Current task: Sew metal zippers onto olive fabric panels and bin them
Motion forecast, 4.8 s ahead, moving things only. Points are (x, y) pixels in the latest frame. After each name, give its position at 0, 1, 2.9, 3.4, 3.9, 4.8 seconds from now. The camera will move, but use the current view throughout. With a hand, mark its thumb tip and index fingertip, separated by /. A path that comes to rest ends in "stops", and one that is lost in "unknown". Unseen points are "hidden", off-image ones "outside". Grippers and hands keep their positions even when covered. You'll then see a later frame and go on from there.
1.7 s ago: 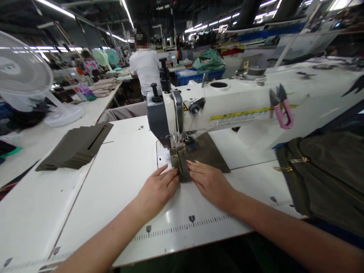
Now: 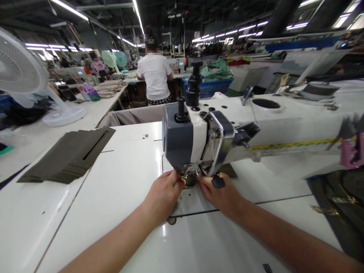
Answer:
olive fabric panel with metal zipper: (204, 171) (232, 201) (235, 197) (232, 205) (226, 201) (229, 199)
left hand: (185, 185)/(184, 186) (209, 216)/(210, 228) (275, 246)/(268, 211) (185, 200)/(189, 193) (177, 186)/(183, 185) (187, 190)/(187, 189)
right hand: (202, 180)/(197, 184) (222, 232)/(198, 245) unknown

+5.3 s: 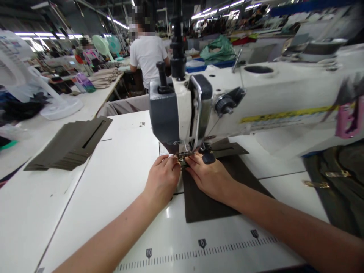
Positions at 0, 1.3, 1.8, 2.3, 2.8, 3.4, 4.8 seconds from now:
olive fabric panel with metal zipper: (218, 173) (216, 212) (229, 198) (217, 197) (221, 199) (219, 199) (214, 194)
left hand: (179, 166)/(180, 168) (198, 191)/(200, 187) (185, 171)/(184, 173) (180, 210)/(188, 210) (180, 185)/(185, 183) (181, 188)/(185, 184) (182, 177)/(187, 172)
right hand: (189, 167)/(185, 163) (237, 201)/(246, 221) (168, 209)/(170, 192) (208, 162)/(203, 150) (227, 146)/(218, 152) (219, 145)/(217, 150) (192, 174)/(184, 166)

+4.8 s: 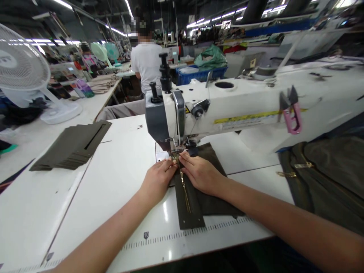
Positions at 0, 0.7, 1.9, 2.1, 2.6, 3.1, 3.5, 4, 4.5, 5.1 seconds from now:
olive fabric panel with metal zipper: (202, 184) (202, 179) (200, 169) (199, 167) (197, 159) (192, 162) (192, 160) (195, 160) (196, 163) (198, 158)
left hand: (175, 172)/(179, 167) (175, 198)/(183, 192) (175, 185)/(182, 180) (174, 178)/(180, 173) (175, 168)/(178, 166) (168, 178)/(177, 167) (168, 178)/(175, 168) (166, 180)/(180, 164) (165, 180)/(177, 166) (175, 182)/(181, 176)
right hand: (184, 169)/(177, 162) (191, 226)/(183, 205) (192, 200)/(181, 194) (189, 191)/(180, 187) (183, 180)/(177, 176) (178, 157)/(184, 158) (180, 155)/(185, 155) (180, 152)/(185, 155) (181, 166)/(179, 160) (183, 187)/(179, 172)

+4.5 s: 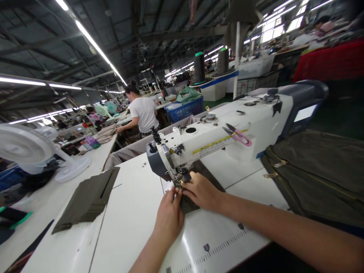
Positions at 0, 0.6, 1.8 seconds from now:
olive fabric panel with metal zipper: (198, 185) (198, 181) (194, 178)
left hand: (176, 209)/(183, 192) (184, 208)/(188, 201) (179, 196)/(180, 200)
right hand: (186, 192)/(184, 187) (192, 211)/(186, 198) (187, 195)/(184, 193)

